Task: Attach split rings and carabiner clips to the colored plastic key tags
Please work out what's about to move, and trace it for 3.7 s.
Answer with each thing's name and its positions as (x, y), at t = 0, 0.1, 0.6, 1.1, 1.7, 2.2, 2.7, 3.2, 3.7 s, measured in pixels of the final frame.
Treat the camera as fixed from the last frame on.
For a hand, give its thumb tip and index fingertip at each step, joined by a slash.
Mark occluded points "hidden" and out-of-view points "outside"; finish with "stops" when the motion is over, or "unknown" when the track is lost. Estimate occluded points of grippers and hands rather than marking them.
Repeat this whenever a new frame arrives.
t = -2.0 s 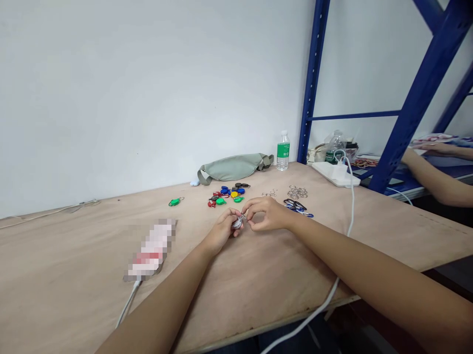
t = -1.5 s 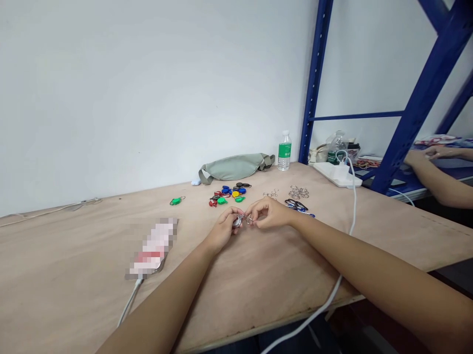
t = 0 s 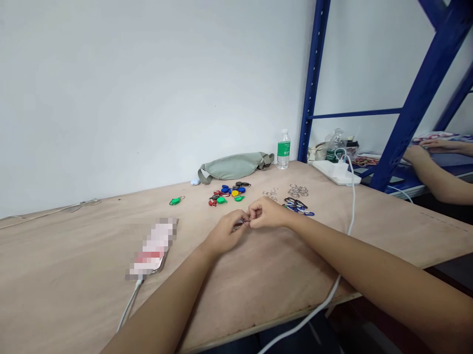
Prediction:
silver-gray key tag: (239, 223) (236, 222) (235, 222) (232, 221) (231, 207) (230, 199) stops
green plastic key tag: (174, 201) (174, 201) (174, 201) (174, 201) (174, 201) (174, 201) (176, 199) (198, 204) (231, 211)
metal split ring: (248, 220) (248, 217) (245, 214) (244, 213) (275, 186) (296, 185) (272, 183) (260, 192) hidden
left hand: (249, 222)/(251, 226) (247, 220)/(248, 224) (247, 218)/(245, 223) (245, 217)/(243, 221) (245, 213)/(249, 213) (199, 194)/(196, 186) (191, 199)/(184, 190) (196, 197)/(196, 195) (227, 202)/(227, 202)
right hand: (252, 225)/(255, 223) (249, 223)/(247, 218) (243, 214)/(244, 216) (244, 213)/(248, 212) (275, 185)/(273, 185) (300, 186)/(297, 185) (267, 183)/(264, 183) (257, 193)/(253, 193) (248, 216)/(242, 212)

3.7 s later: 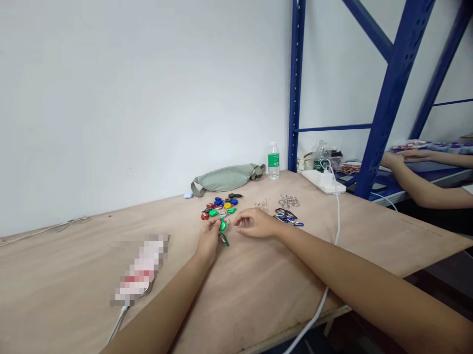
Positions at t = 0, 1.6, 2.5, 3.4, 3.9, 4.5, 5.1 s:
green plastic key tag: (222, 226) (231, 230) (234, 235) stops
green carabiner clip: (224, 239) (234, 225) (236, 231) (243, 230) (241, 232) (238, 229) (237, 226)
left hand: (219, 216)/(220, 215) (237, 233)/(235, 226) (165, 227)/(168, 221) (229, 229)/(232, 223) (237, 226)/(237, 219) (234, 225)/(235, 225) (232, 225)/(232, 218)
right hand: (240, 229)/(234, 226) (236, 229)/(237, 234) (238, 234)/(244, 239) (237, 219)/(234, 225) (234, 224)/(230, 225) (238, 229)/(236, 223) (238, 236)/(231, 224)

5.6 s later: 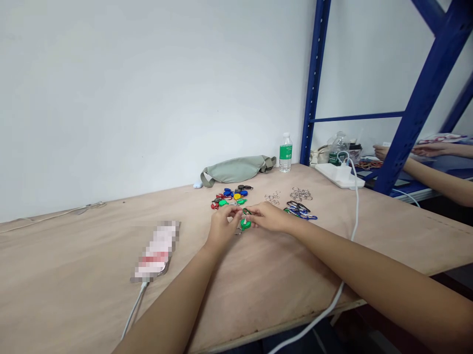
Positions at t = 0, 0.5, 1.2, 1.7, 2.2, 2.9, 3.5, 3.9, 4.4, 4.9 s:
green plastic key tag: (245, 224) (245, 225) (245, 224) (245, 224) (245, 223) (235, 211) (234, 214) (238, 218) (238, 220) (242, 224)
green carabiner clip: (248, 211) (247, 211) (287, 212) hidden hidden hidden hidden hidden hidden hidden
metal split ring: hidden hidden hidden hidden hidden (248, 215) (247, 216) (249, 220) (251, 222) (251, 225)
left hand: (242, 212)/(243, 211) (243, 214)/(246, 214) (240, 212)/(241, 213) (245, 215)/(244, 216) (244, 227)/(245, 214) (241, 212)/(239, 210) (235, 216)/(238, 213) (248, 220)/(246, 219) (248, 222)/(246, 222) (250, 228)/(248, 229)
right hand: (246, 218)/(247, 224) (244, 216)/(243, 222) (297, 218)/(293, 214) (243, 216)/(242, 211) (266, 205)/(263, 204) (245, 224)/(242, 219) (250, 220)/(248, 218) (258, 225)/(254, 229) (260, 227)/(258, 230) (256, 228)/(259, 226)

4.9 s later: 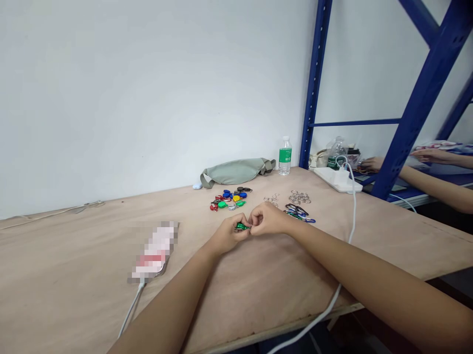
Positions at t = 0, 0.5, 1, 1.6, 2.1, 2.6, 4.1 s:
green plastic key tag: (241, 226) (236, 222) (232, 219) (237, 223) (239, 223) (223, 205) (222, 208)
metal split ring: (250, 227) (246, 220) (244, 221) (247, 215) (250, 200) (290, 190) hidden
left hand: (249, 230)/(247, 231) (245, 223)/(242, 224) (241, 220)/(238, 223) (247, 221)/(248, 223) (244, 221)/(247, 222) (224, 215)/(231, 212) (232, 230)/(231, 229)
right hand: (254, 230)/(258, 228) (244, 219)/(246, 220) (244, 225)/(243, 222) (245, 213)/(250, 213) (249, 199)/(254, 200) (290, 190)/(290, 189) (255, 239)/(252, 241)

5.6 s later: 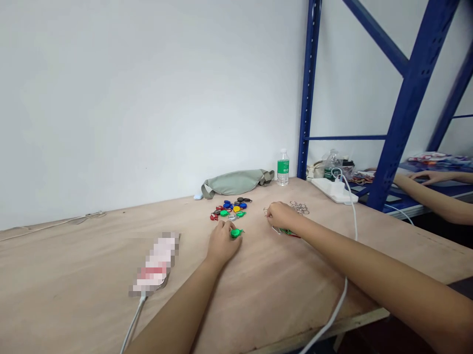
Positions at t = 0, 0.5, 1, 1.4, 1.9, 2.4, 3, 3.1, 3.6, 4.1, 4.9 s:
green carabiner clip: hidden hidden hidden hidden (267, 217) (249, 222) (253, 222) stops
small metal jump ring: (265, 210) (253, 233) (253, 235) (253, 234) (252, 233) (253, 238) (253, 244) (254, 245) hidden hidden (244, 233)
left hand: (239, 236)/(236, 230) (245, 240)/(249, 234) (248, 242)/(255, 238) (248, 243)/(254, 235) (248, 243)/(254, 233) (251, 243)/(250, 245) (253, 244)/(258, 244) (253, 244)/(256, 244) (253, 248)/(252, 248) (251, 247)/(251, 248) (249, 231)/(245, 235)
right hand: (273, 218)/(272, 219) (267, 223)/(261, 223) (287, 232)/(286, 233) (280, 225)/(290, 226) (265, 216)/(269, 220) (249, 220)/(249, 214) (253, 222)/(252, 217) (252, 223)/(252, 219) (253, 228)/(252, 218) (254, 225)/(249, 221) (253, 225)/(251, 224)

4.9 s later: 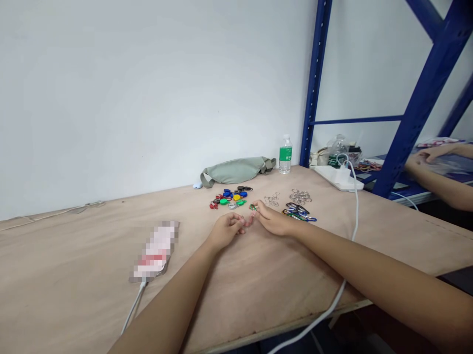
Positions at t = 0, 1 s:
green carabiner clip: (253, 207) (250, 217)
left hand: (247, 219)/(244, 223) (250, 227)/(252, 231)
right hand: (252, 213)/(250, 212) (254, 224)/(249, 219)

